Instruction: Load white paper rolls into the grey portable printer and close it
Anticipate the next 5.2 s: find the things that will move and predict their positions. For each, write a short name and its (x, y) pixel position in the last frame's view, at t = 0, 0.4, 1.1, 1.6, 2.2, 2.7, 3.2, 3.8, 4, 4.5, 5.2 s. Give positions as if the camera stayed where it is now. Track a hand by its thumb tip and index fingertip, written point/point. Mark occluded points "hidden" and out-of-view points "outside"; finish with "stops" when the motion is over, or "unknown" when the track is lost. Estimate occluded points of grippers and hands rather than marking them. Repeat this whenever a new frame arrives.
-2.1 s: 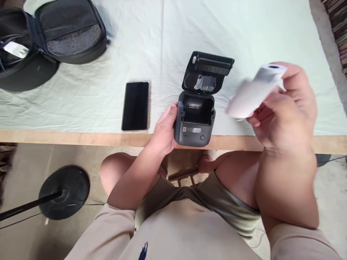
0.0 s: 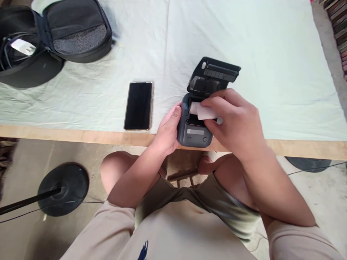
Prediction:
thin white paper roll with wide black core: (204, 110) (198, 116) (197, 131) (196, 139) (196, 138) (194, 136) (198, 117) (307, 80) (277, 87) (247, 98) (250, 98)
thicker white paper roll with small core: (228, 108) (228, 108) (228, 108) (228, 108) (228, 108) (228, 108) (228, 108) (228, 108) (228, 108) (228, 108) (254, 104)
left hand: (179, 102)/(189, 103) (192, 108)/(193, 104) (199, 126)/(191, 105) (200, 118)/(192, 105) (176, 103)/(188, 106) (178, 101)/(192, 103) (179, 100)/(188, 106) (178, 99)/(188, 105) (177, 99)/(186, 107) (180, 99)/(187, 107) (180, 100)/(193, 103)
right hand: (212, 115)/(201, 109) (195, 129)/(191, 133) (208, 122)/(207, 99) (204, 128)/(207, 101) (208, 128)/(209, 100) (203, 132)/(205, 104) (218, 101)/(221, 103) (281, 93)/(301, 69) (262, 95)/(280, 83) (236, 109)/(243, 92) (231, 114)/(254, 96)

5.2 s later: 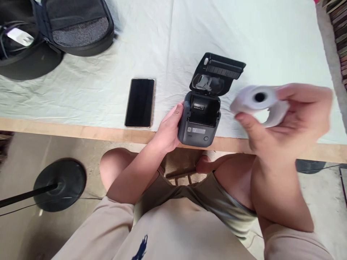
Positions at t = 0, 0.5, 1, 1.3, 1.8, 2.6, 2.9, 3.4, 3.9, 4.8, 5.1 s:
thin white paper roll with wide black core: (252, 98) (255, 97) (255, 97) (255, 97) (255, 97) (255, 97) (255, 97) (255, 97) (255, 97) (254, 96) (260, 94)
thicker white paper roll with small core: (258, 103) (208, 115) (201, 118) (202, 123) (198, 135) (197, 133) (202, 116) (204, 118) (276, 94) (230, 108) (230, 108)
left hand: (183, 98)/(195, 101) (185, 98)/(197, 102) (203, 126)/(195, 109) (202, 125)/(196, 108) (200, 114)/(197, 104) (180, 98)/(191, 103) (182, 97)/(196, 103) (196, 106)/(200, 104) (193, 102)/(198, 106) stops
right hand: (234, 113)/(257, 95) (211, 111)/(204, 114) (218, 122)/(219, 114) (233, 98)/(233, 77) (205, 120)/(210, 97) (209, 129)/(220, 101) (238, 94)/(248, 101) (207, 118)/(204, 109) (255, 99)/(258, 84) (240, 99)/(258, 84) (246, 99)/(268, 74)

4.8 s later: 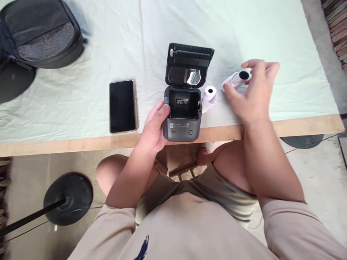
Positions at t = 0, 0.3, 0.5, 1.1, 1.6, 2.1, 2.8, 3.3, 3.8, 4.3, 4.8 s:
grey portable printer: (183, 110) (183, 110) (183, 110) (181, 111) (180, 111) (182, 112) (182, 118) (180, 113) (178, 113) (178, 110) (181, 113)
thin white paper roll with wide black core: (236, 81) (242, 78) (252, 76) (198, 98) (182, 110) (184, 116) (180, 137) (179, 126) (175, 131) (180, 106) (182, 112)
left hand: (169, 99)/(176, 101) (169, 100)/(177, 101) (170, 101)/(178, 102) (172, 101)/(178, 98) (170, 101)/(176, 100) (184, 119)/(176, 102) (174, 111)/(175, 105) (157, 99)/(169, 102) (160, 101)/(167, 104) (154, 95)/(171, 96) (163, 100)/(174, 101)
right hand: (224, 87)/(238, 68) (230, 86)/(246, 56) (253, 75)/(245, 67) (200, 111)/(195, 78) (182, 120)/(184, 119) (200, 99)/(197, 70) (189, 126)/(188, 91) (201, 106)/(196, 86) (186, 122)/(177, 100) (192, 84)/(201, 84) (187, 108)/(181, 100)

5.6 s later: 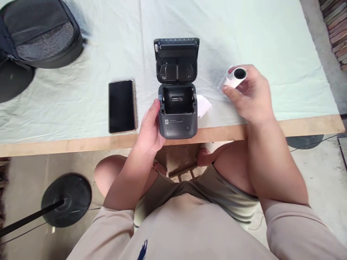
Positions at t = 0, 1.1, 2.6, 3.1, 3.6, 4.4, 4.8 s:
thin white paper roll with wide black core: (233, 79) (226, 82) stops
thicker white paper roll with small core: (203, 106) (209, 91) (197, 94) (212, 89) (190, 104) (214, 92) (193, 101)
left hand: (158, 94)/(171, 98) (150, 93)/(166, 97) (175, 104)/(173, 97) (175, 104)/(173, 95) (173, 104)/(172, 97) (173, 102)/(157, 83) (179, 108)/(161, 85)
right hand: (220, 91)/(224, 79) (213, 92)/(205, 84) (200, 106)/(202, 88) (201, 107)/(207, 81) (191, 110)/(188, 98) (206, 104)/(214, 83) (191, 104)/(188, 97)

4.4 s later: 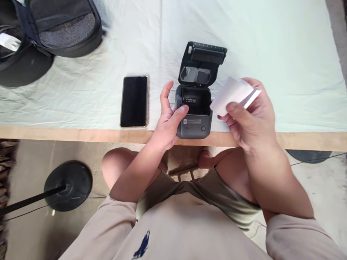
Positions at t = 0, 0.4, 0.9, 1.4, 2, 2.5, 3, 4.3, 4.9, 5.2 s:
thicker white paper roll with small core: (234, 96) (211, 103) (208, 109) (207, 100) (195, 111) (196, 114) (195, 131) (200, 112) (201, 113) (258, 76)
left hand: (189, 101)/(172, 80) (195, 108)/(177, 82) (195, 106)/(179, 83) (194, 104)/(181, 84) (191, 110)/(176, 86) (194, 119)/(177, 86) unknown
right hand: (223, 107)/(233, 86) (207, 106)/(205, 98) (207, 113)/(205, 98) (208, 107)/(207, 103) (189, 132)/(187, 120) (225, 85)/(234, 42) (204, 117)/(206, 87) (239, 83)/(246, 97) (197, 115)/(200, 103) (223, 106)/(235, 73)

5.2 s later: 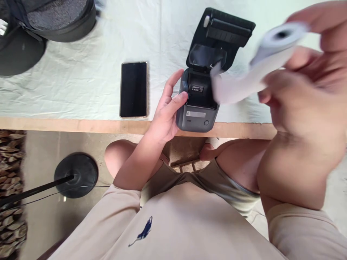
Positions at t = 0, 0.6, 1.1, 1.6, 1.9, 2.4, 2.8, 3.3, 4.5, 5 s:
grey portable printer: (199, 96) (199, 95) (199, 95) (200, 94) (200, 94) (199, 95) (197, 96) (198, 96) (198, 95) (194, 103)
thin white paper roll with wide black core: (252, 77) (252, 77) (252, 77) (287, 62) (288, 63) hidden (208, 85) (202, 89) (201, 99) (192, 123)
thicker white paper roll with small core: (274, 52) (235, 88) (227, 88) stops
left hand: (184, 89)/(182, 71) (181, 87)/(179, 71) (183, 90)/(180, 71) (182, 90)/(180, 71) (182, 90)/(180, 72) (187, 90)/(181, 71) (188, 88)/(180, 70) (188, 89)/(181, 69) (195, 105)/(179, 73) (185, 89)/(188, 83)
right hand: (230, 90)/(246, 49) (220, 99)/(227, 81) (248, 87)/(264, 58) (266, 75)/(281, 46) (267, 73)/(288, 37) (224, 97)/(224, 59) (212, 94)/(204, 88) (204, 89)/(201, 96) (238, 78)/(250, 30) (203, 104)/(201, 74)

